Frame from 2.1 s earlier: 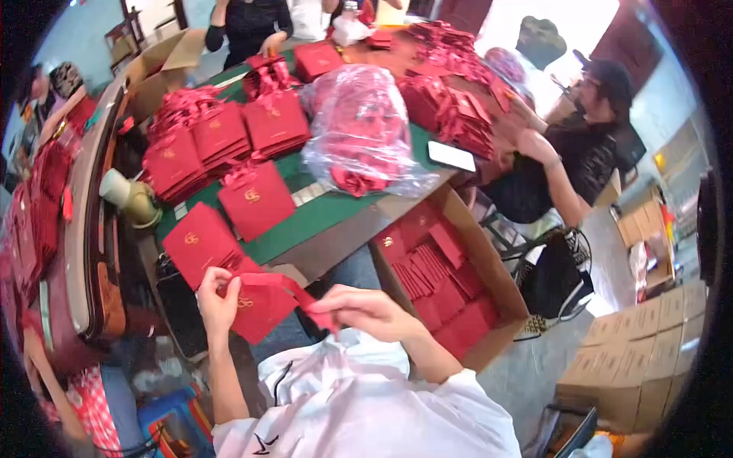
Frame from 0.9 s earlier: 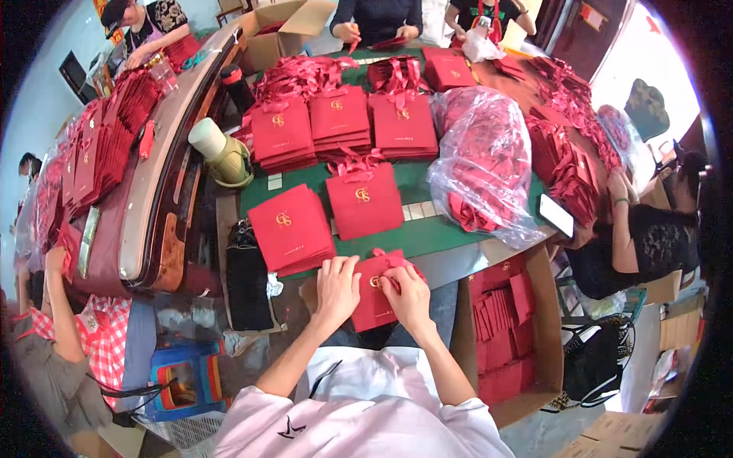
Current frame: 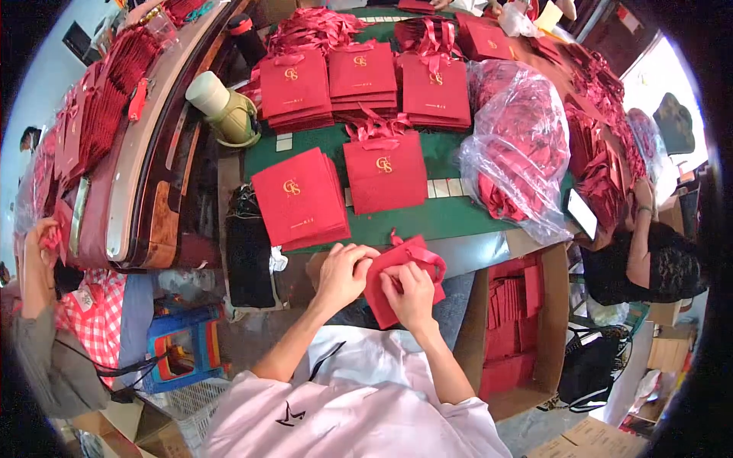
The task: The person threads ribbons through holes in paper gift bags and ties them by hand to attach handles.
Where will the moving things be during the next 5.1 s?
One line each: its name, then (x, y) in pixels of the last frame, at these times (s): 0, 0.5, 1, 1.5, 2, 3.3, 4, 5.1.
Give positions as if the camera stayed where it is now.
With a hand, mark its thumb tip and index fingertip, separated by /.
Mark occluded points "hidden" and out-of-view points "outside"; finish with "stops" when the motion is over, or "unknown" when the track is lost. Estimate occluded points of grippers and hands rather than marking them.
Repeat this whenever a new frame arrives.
red paper gift bag with gold logo: (395, 286) (398, 285) (400, 287) (399, 302) (402, 304) (392, 305) (394, 301) (389, 310)
red satin ribbon: (424, 256) (425, 259) (425, 261) (396, 284) (409, 293) (390, 290) (392, 293) (407, 247)
left hand: (367, 260)/(373, 254) (371, 264)/(377, 259) (381, 273)/(381, 261) (385, 284)/(385, 278) (383, 288)/(387, 286) (385, 258)/(381, 248) (391, 255)/(389, 255) (378, 313)/(378, 275)
right hand: (384, 278)/(390, 274) (381, 278)/(388, 275) (386, 282)/(392, 268) (394, 275)/(396, 275) (388, 275)/(387, 272) (395, 253)/(399, 251) (402, 253)/(400, 248) (416, 216)/(417, 219)

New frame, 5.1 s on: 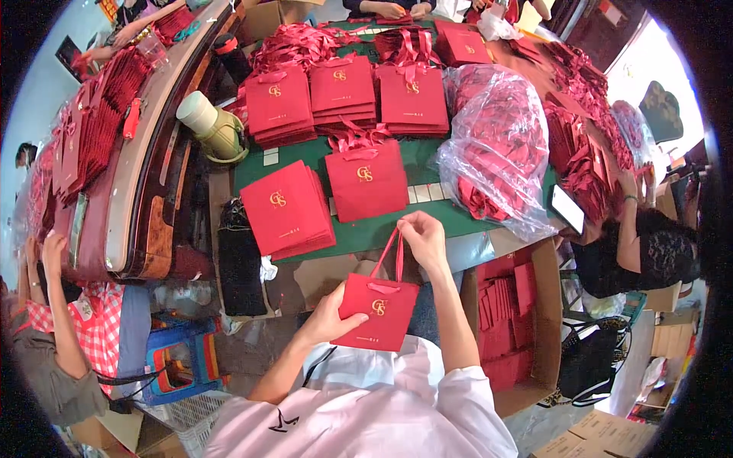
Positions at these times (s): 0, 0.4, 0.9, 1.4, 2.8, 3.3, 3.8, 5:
red paper gift bag with gold logo: (376, 313) (371, 296) (374, 299) (362, 274) (370, 279) (370, 279) (370, 279) (378, 288)
red satin ribbon: (392, 252) (379, 237) (387, 243) (370, 228) (372, 231) (372, 231) (372, 231) (383, 233)
red satin ribbon: hidden hidden hidden hidden (379, 283) (382, 290) (373, 273) (385, 261)
left hand: (367, 317)/(365, 280) (364, 300)/(356, 265) (376, 315)/(373, 265) (405, 303)/(384, 276) (367, 270)/(370, 262) (383, 291)/(384, 286) (363, 292)/(349, 290) (372, 271)/(380, 258)
right hand: (400, 221)/(400, 225) (392, 244)/(397, 231) (379, 261)/(386, 244) (472, 230)/(476, 211) (386, 316)/(395, 311) (388, 289)/(392, 281) (401, 269)/(405, 267) (391, 266)/(395, 263)

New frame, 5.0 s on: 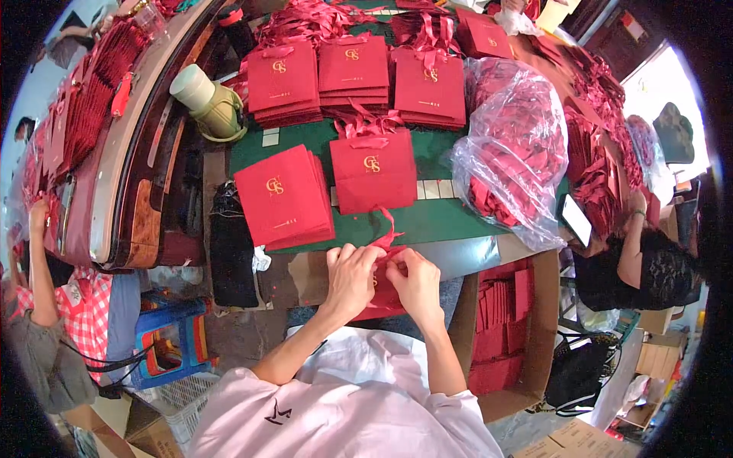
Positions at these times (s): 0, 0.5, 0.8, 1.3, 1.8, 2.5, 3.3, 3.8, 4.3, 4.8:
red paper gift bag with gold logo: (378, 289) (377, 293) (374, 291) (374, 293) (376, 290) (371, 291) (359, 290) (361, 294) (368, 293) (370, 291)
red satin ribbon: (386, 258) (382, 275) (383, 283) (384, 301) (388, 300) (379, 283) (371, 292) (368, 260) (373, 260) (376, 261)
left hand: (371, 268)/(381, 255) (373, 268)/(380, 259) (369, 268)/(371, 259) (367, 278)/(373, 274) (368, 275)/(374, 272) (370, 260)/(369, 251) (348, 269)/(348, 251) (354, 268)/(354, 263) (353, 269)/(355, 266) (360, 273)/(360, 269)
right hand: (392, 264)/(397, 261) (389, 267)/(395, 266) (392, 266)/(394, 260) (388, 274)/(386, 270) (387, 259)/(387, 261) (411, 244)/(411, 239) (370, 275)/(371, 266) (367, 277)/(372, 273) stops

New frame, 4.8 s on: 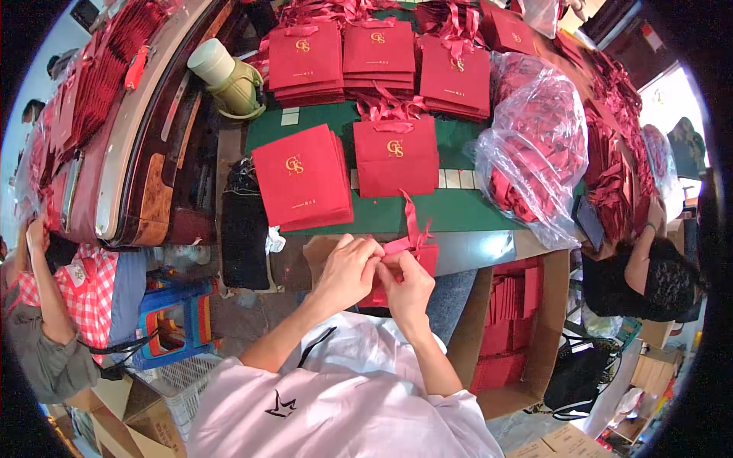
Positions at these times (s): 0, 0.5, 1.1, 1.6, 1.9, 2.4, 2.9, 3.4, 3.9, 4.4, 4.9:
red paper gift bag with gold logo: (387, 278) (389, 287) (393, 285) (389, 287) (388, 285) (391, 283) (398, 271) (394, 287) (397, 252) (396, 161) (392, 163)
red satin ribbon: (410, 218) (407, 224) (394, 224) (398, 224) (401, 223) (404, 217) (412, 223) (416, 226) (403, 199) (396, 111) hidden
red satin ribbon: (393, 247) (396, 304) (399, 296) (400, 290) (399, 289) (401, 288) (411, 278) (421, 242) (408, 218) (399, 124) (396, 129)
left hand: (376, 259)/(377, 255) (384, 271)/(382, 265) (384, 266)/(380, 260) (386, 243)/(376, 237) (394, 241)/(386, 234) (399, 244)/(395, 239) (384, 251)/(382, 228) (378, 285)/(373, 250) (380, 242)/(375, 214) (358, 260)/(349, 237) (293, 191)/(289, 173)
right hand: (378, 265)/(387, 261) (394, 259)/(398, 259) (398, 235)/(397, 235) (412, 236)/(422, 237) (414, 235)/(422, 236) (408, 236)/(407, 235) (427, 233)/(424, 235) (436, 198)/(432, 198) (428, 223)/(425, 217) (422, 135)/(426, 129) (424, 149)/(442, 136)

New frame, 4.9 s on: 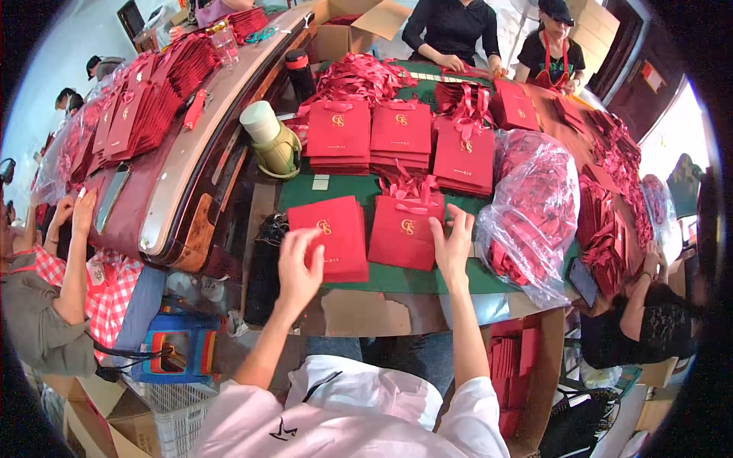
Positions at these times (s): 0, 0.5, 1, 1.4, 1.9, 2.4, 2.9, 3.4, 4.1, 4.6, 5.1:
red paper gift bag with gold logo: (326, 236) (331, 239) (354, 291) (404, 318) (406, 306) (401, 312) (401, 312) (401, 312) (401, 312) (401, 312) (407, 314)
red satin ribbon: hidden hidden (497, 260) (487, 260) (414, 301) (418, 297) (379, 297) (398, 315) (400, 310) (393, 309) (419, 303)
left hand: (319, 248)/(317, 233) (319, 222)/(312, 208) (329, 265)/(326, 267) (399, 291)/(395, 289) (391, 303)/(392, 298) (397, 296)/(397, 287) (364, 298)/(356, 291) (363, 323)/(361, 314) unknown
right hand: (433, 221)/(449, 211) (408, 283)/(410, 276) (491, 272)/(501, 268) (482, 281)/(487, 282) (399, 324)/(398, 315) (411, 317)/(414, 313) (407, 291)/(415, 292) (435, 314)/(440, 310) (436, 319)/(439, 315) (428, 304)/(433, 302) (425, 307)/(432, 307)

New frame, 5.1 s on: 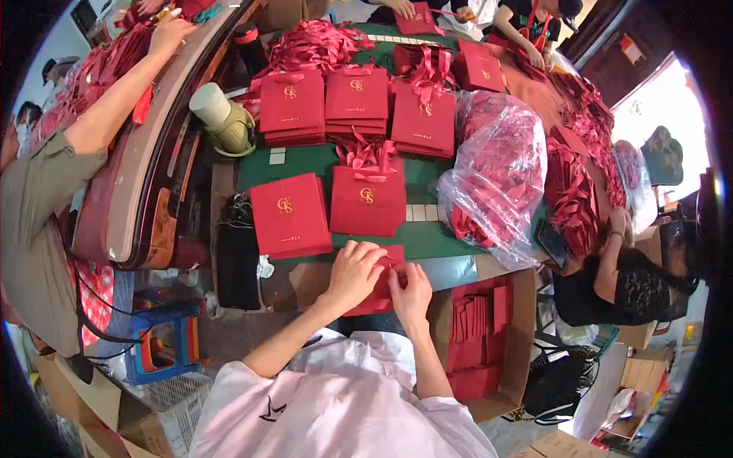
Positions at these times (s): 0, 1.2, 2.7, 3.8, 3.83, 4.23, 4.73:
red paper gift bag with gold logo: (376, 281) (375, 287) (371, 296) (372, 288) stops
red satin ribbon: (387, 269) (374, 295) (389, 284) (383, 284) (384, 284) (388, 274) (380, 284)
left hand: (380, 266)/(382, 256) (372, 267)/(377, 257) (378, 276)/(377, 269) (372, 259)/(369, 253) (371, 261)/(368, 255) (345, 320)/(345, 314) (346, 293)/(356, 294)
right hand: (393, 273)/(400, 272) (388, 266)/(393, 264) (394, 245)/(398, 251) (377, 306)/(376, 305) (378, 305)/(377, 305) (384, 297)/(387, 293) (383, 303)/(381, 295)

